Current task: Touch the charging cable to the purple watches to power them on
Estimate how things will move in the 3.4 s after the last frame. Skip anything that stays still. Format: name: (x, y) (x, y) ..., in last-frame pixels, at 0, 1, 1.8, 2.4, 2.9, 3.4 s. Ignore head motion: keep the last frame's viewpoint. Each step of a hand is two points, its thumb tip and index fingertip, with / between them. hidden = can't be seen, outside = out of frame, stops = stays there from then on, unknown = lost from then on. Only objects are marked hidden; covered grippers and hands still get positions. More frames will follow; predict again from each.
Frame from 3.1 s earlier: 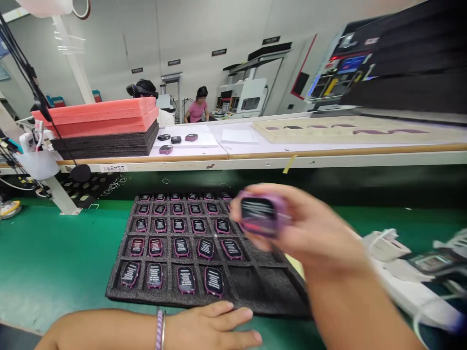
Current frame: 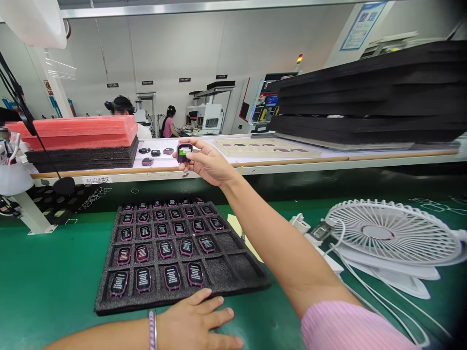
purple smartwatch: (185, 153) hidden (218, 220) (227, 258) (221, 271) (221, 272)
left hand: outside/(239, 342) outside/(240, 344) outside/(241, 345) outside/(242, 343) outside (95, 290)/(98, 273)

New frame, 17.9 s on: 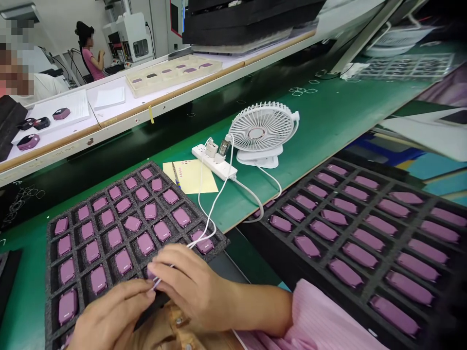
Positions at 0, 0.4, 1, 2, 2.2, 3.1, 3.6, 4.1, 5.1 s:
white charging cable: (197, 239) (201, 235) (207, 228) (126, 202) (129, 202) (132, 191) (122, 186) (124, 179) (125, 185)
white charging cable: (213, 214) (210, 219) (221, 208) (238, 216) (246, 208) (197, 174) (176, 158) (183, 182) (201, 173)
white power strip: (214, 162) (214, 162) (214, 162) (201, 168) (189, 181) (171, 188) stops
purple smartwatch: (146, 173) (146, 173) (146, 173) (146, 173) (146, 173) (146, 173) (146, 173) (146, 173) (155, 179)
right hand: (169, 289)/(153, 274) (216, 254)/(199, 250) (157, 270)/(137, 257) (208, 178)/(221, 174) (195, 187)/(211, 185) unknown

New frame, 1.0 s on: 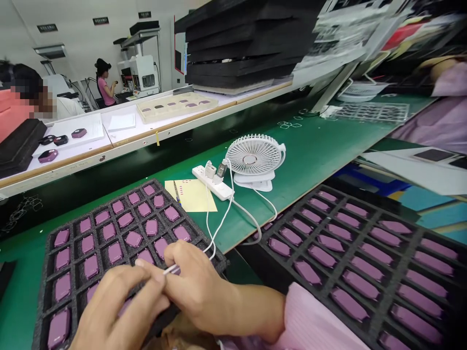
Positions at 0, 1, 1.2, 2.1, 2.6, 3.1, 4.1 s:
white charging cable: (208, 243) (128, 215) (130, 215) (135, 204) (125, 199) (128, 192) (127, 198)
white charging cable: (221, 224) (238, 235) (244, 227) (198, 191) (179, 176) (184, 198) (201, 191)
white power strip: (212, 183) (202, 186) (190, 197) (175, 203) stops
left hand: (147, 309)/(165, 282) (57, 248)/(62, 245) (50, 249)/(50, 250) (57, 243)/(62, 244) (65, 246)/(72, 243) (75, 242)/(79, 236) (66, 228)/(77, 234)
right hand: (160, 281)/(142, 266) (208, 196)/(221, 193) (196, 204)/(210, 203) unknown

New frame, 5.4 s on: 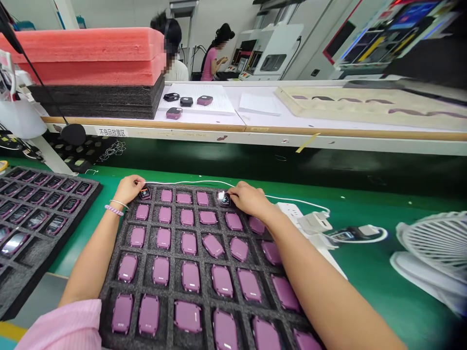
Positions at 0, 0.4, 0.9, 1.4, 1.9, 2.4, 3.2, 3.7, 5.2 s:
white charging cable: (197, 182) (209, 170) (218, 175) (219, 175) (220, 175) (219, 174) (217, 177) (217, 182) (182, 188)
white charging cable: (358, 240) (354, 239) (348, 238) (355, 240) (275, 230) (273, 230) (264, 225) (243, 196) (258, 208)
left hand: (144, 182)/(145, 184) (168, 199)/(169, 199) (170, 190)/(168, 185) (166, 184)/(169, 189) (165, 185)/(169, 189) (164, 185)/(168, 189) (163, 184)/(165, 184) (157, 180)/(161, 180) (144, 211)/(146, 204)
right hand: (233, 194)/(225, 196) (233, 194)/(226, 196) (238, 190)/(233, 196) (212, 196)/(208, 199) (211, 194)/(206, 195) (212, 193)/(207, 196) (193, 199)/(189, 191) (187, 194)/(178, 199) (189, 192)/(187, 196)

